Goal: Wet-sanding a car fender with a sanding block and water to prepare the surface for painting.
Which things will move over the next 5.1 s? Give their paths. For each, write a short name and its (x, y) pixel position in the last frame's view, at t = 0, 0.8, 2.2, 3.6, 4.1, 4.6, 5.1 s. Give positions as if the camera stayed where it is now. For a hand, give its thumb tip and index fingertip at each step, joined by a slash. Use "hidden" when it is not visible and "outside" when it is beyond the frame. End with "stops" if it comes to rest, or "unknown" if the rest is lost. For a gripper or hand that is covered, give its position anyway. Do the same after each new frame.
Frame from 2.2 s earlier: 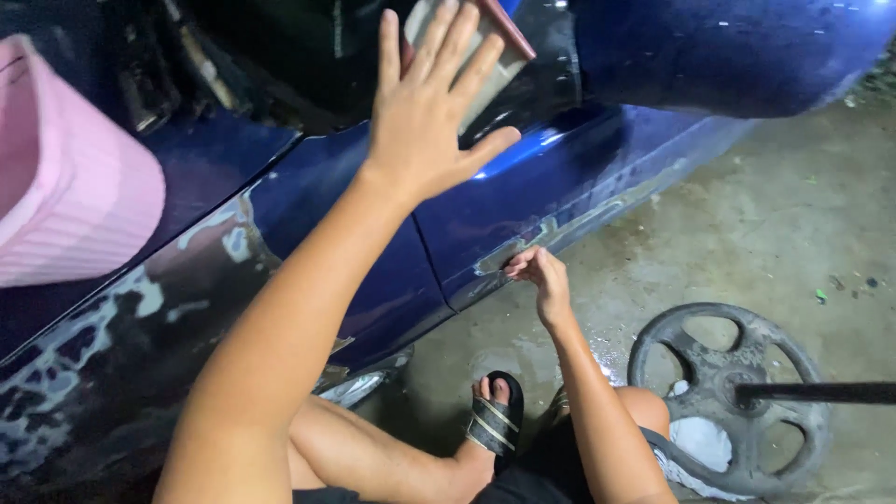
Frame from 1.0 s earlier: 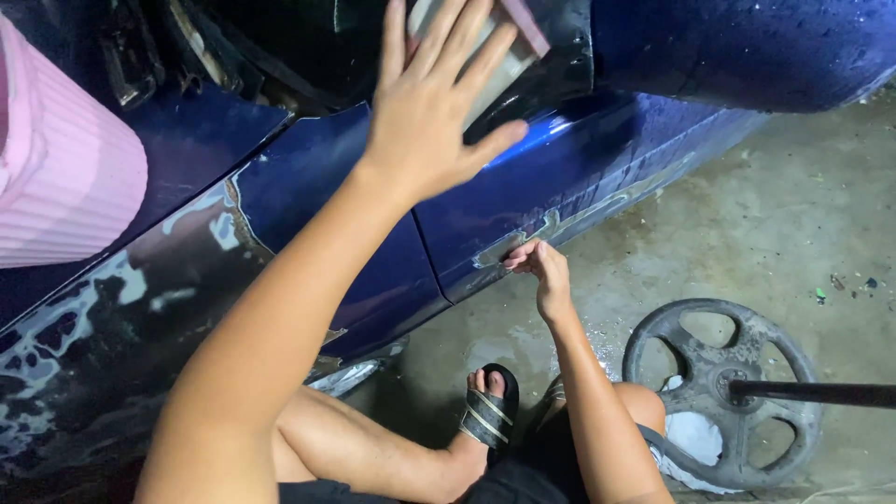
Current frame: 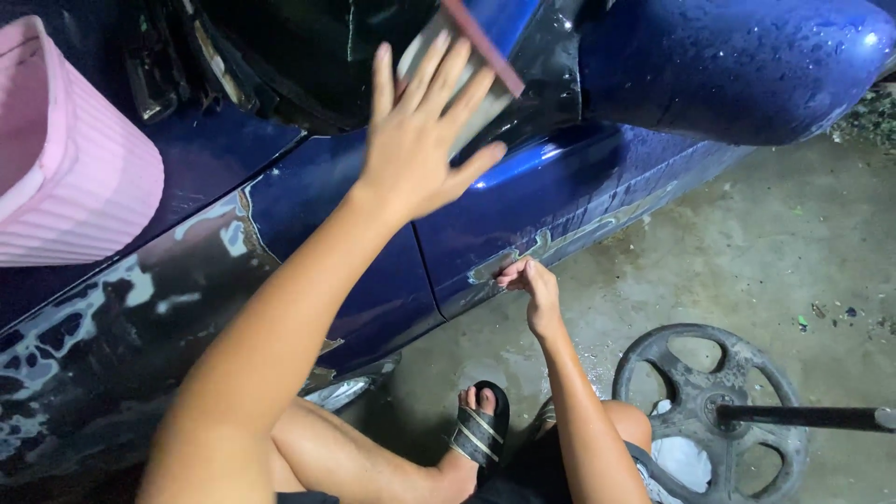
red sanding block wrapped in gray sandpaper: (458, 77) (435, 114) (428, 129) (418, 138) (434, 105) (459, 76) (462, 62)
left hand: (503, 149)/(490, 72) (487, 188)/(472, 110) (478, 196)/(463, 120) (472, 195)/(453, 120) (489, 171)/(469, 93) (510, 149)/(489, 64) (514, 131)/(493, 51)

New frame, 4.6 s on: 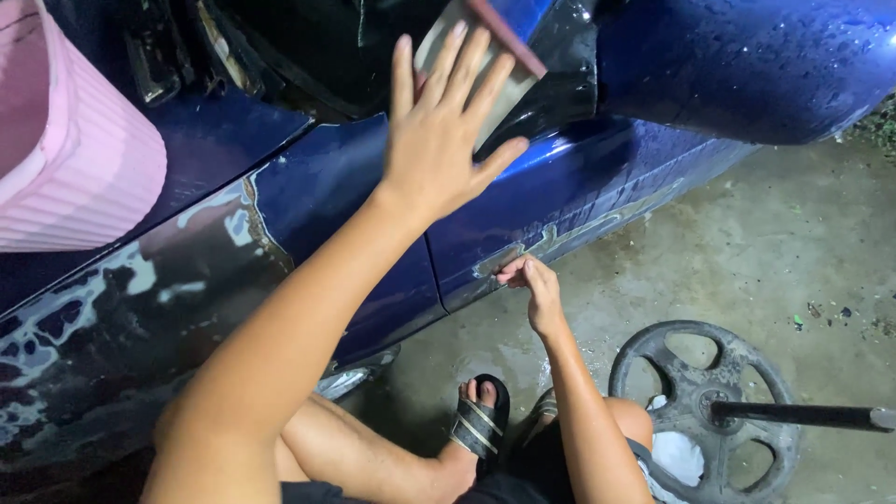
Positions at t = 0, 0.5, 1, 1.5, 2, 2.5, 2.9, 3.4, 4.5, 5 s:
red sanding block wrapped in gray sandpaper: (476, 66) (480, 51) (473, 73) (455, 100) (425, 143) (419, 170) (459, 113) (457, 93) (480, 92) (476, 100)
left hand: (526, 142)/(508, 54) (530, 123)/(512, 41) (518, 138)/(502, 61) (502, 165)/(488, 96) (472, 202)/(457, 134) (471, 224)/(455, 154) (511, 177)/(495, 101) (503, 164)/(485, 86) (527, 160)/(507, 83) (518, 162)/(503, 95)

